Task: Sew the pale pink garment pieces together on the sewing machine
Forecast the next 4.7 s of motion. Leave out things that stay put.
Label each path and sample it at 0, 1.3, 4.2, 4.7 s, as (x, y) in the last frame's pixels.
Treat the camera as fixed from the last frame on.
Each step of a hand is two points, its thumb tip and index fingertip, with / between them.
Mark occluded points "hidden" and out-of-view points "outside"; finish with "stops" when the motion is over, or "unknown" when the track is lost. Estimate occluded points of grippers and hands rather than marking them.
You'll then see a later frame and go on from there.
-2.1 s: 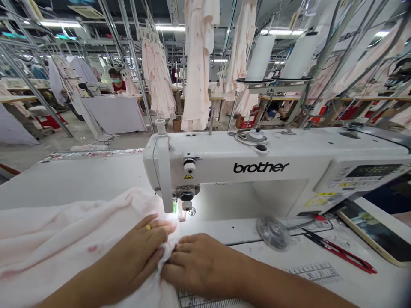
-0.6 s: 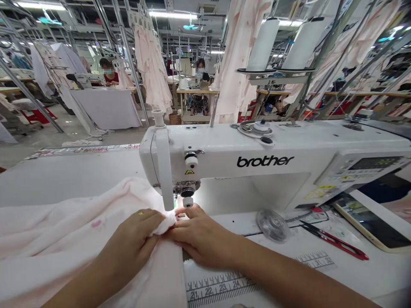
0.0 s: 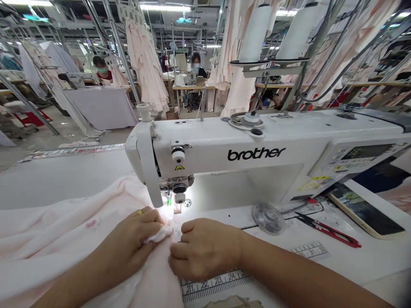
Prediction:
pale pink printed garment: (83, 235) (74, 238) outside outside
left hand: (158, 235)/(153, 251) (156, 235)/(172, 231) unknown
right hand: (180, 257)/(187, 262) (176, 226)/(173, 220) outside outside

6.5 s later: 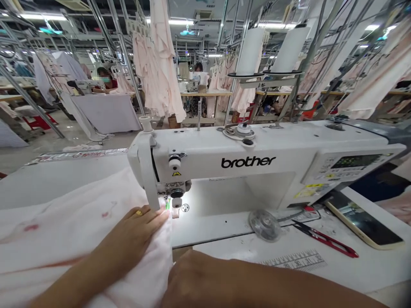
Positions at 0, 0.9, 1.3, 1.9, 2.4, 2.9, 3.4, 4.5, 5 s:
pale pink printed garment: (87, 235) (79, 237) (85, 236) (78, 230) (81, 229) (72, 235) (72, 230) (73, 240) (83, 239)
left hand: (144, 227)/(169, 218) (140, 220)/(135, 222) (141, 239)/(170, 226) (146, 219)/(159, 222) (145, 218)/(142, 223) (140, 217)/(156, 210) (144, 210)/(151, 212) (151, 220)/(145, 235) (152, 235)/(160, 227)
right hand: outside (162, 299)/(175, 297) (174, 290)/(178, 297) (167, 265)/(173, 271) (168, 243)/(170, 250) (168, 237)/(170, 246) (170, 224)/(166, 229) (179, 240)/(176, 241) (180, 246)/(180, 249)

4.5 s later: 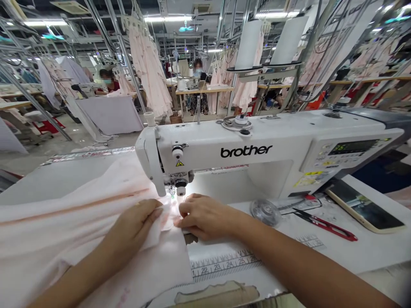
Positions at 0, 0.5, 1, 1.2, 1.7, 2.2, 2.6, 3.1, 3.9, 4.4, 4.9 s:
pale pink printed garment: (90, 227) (98, 227) (98, 227) (102, 226) (98, 224) (89, 220) (94, 219) (96, 218) (82, 222) (85, 222) (82, 219)
left hand: (158, 209)/(152, 224) (159, 224)/(166, 218) (160, 228)/(173, 222) (156, 230)/(175, 224) (163, 231)/(178, 224) (162, 213)/(176, 210) (165, 202)/(166, 211) (163, 213)/(174, 213) (141, 242)/(154, 229) (151, 242)/(164, 239) (162, 226)/(168, 231)
right hand: (183, 228)/(181, 229) (185, 233)/(185, 236) (184, 235)/(185, 237) (185, 234)/(188, 237) (180, 224)/(178, 218) (180, 217)/(179, 207) (179, 219)/(180, 215) (178, 222)/(182, 218) (179, 248)/(175, 240) (178, 258)/(179, 250) (175, 247)/(181, 237)

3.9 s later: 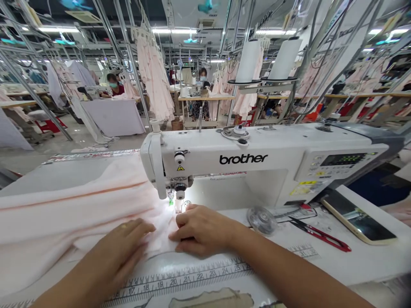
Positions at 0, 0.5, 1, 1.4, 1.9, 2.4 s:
left hand: (139, 244)/(152, 232) (149, 244)/(162, 242) (160, 229)/(166, 234) (159, 222)/(168, 225) (165, 226)/(171, 233) (158, 225)/(172, 226)
right hand: (177, 252)/(172, 243) (175, 261)/(176, 253) (172, 251)/(179, 241) (175, 246)/(177, 236) (176, 238)/(178, 233) (176, 231)/(178, 227)

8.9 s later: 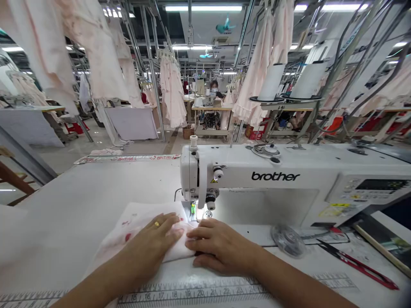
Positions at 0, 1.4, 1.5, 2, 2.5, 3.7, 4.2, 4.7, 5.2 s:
pale pink ruffled garment: (138, 235) (143, 217) (145, 214) (148, 217) (147, 218) (148, 211) (145, 213) (149, 254) (154, 262)
left hand: (165, 241)/(183, 234) (177, 219)/(191, 216) (178, 219)/(192, 216) (180, 220)/(196, 221) (182, 222)/(194, 225) (181, 212)/(193, 213) (179, 212)/(193, 212) (162, 184)/(164, 186) (185, 233)/(181, 233)
right hand: (193, 266)/(186, 250) (200, 240)/(196, 226) (201, 240)/(196, 226) (201, 237)/(196, 221) (202, 242)/(196, 230) (201, 234)/(200, 220) (204, 228)/(201, 221) (206, 223)/(202, 219) (199, 229)/(204, 232)

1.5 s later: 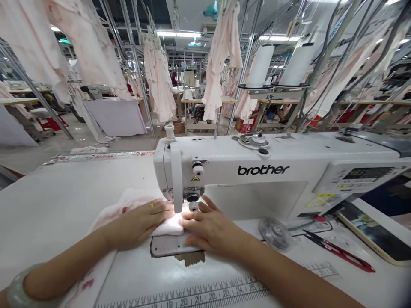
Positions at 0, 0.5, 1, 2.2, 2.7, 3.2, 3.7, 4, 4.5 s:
pale pink ruffled garment: (119, 221) (122, 224) (120, 225) (124, 217) (119, 219) (126, 264) (128, 276) (133, 273) (135, 267)
left hand: (160, 222)/(176, 217) (162, 223)/(180, 222) (163, 226)/(177, 227) (163, 213)/(178, 213) (162, 213)/(178, 212) (143, 184)/(147, 185) (168, 237)/(162, 237) (173, 220)/(171, 224) (163, 242)/(181, 227)
right hand: (184, 243)/(180, 228) (185, 239)/(180, 222) (186, 245)/(179, 233) (185, 236)/(184, 220) (189, 229)/(186, 222) (191, 223)/(187, 220) (182, 232)/(189, 234) (181, 241)/(183, 230) (180, 245)/(176, 232)

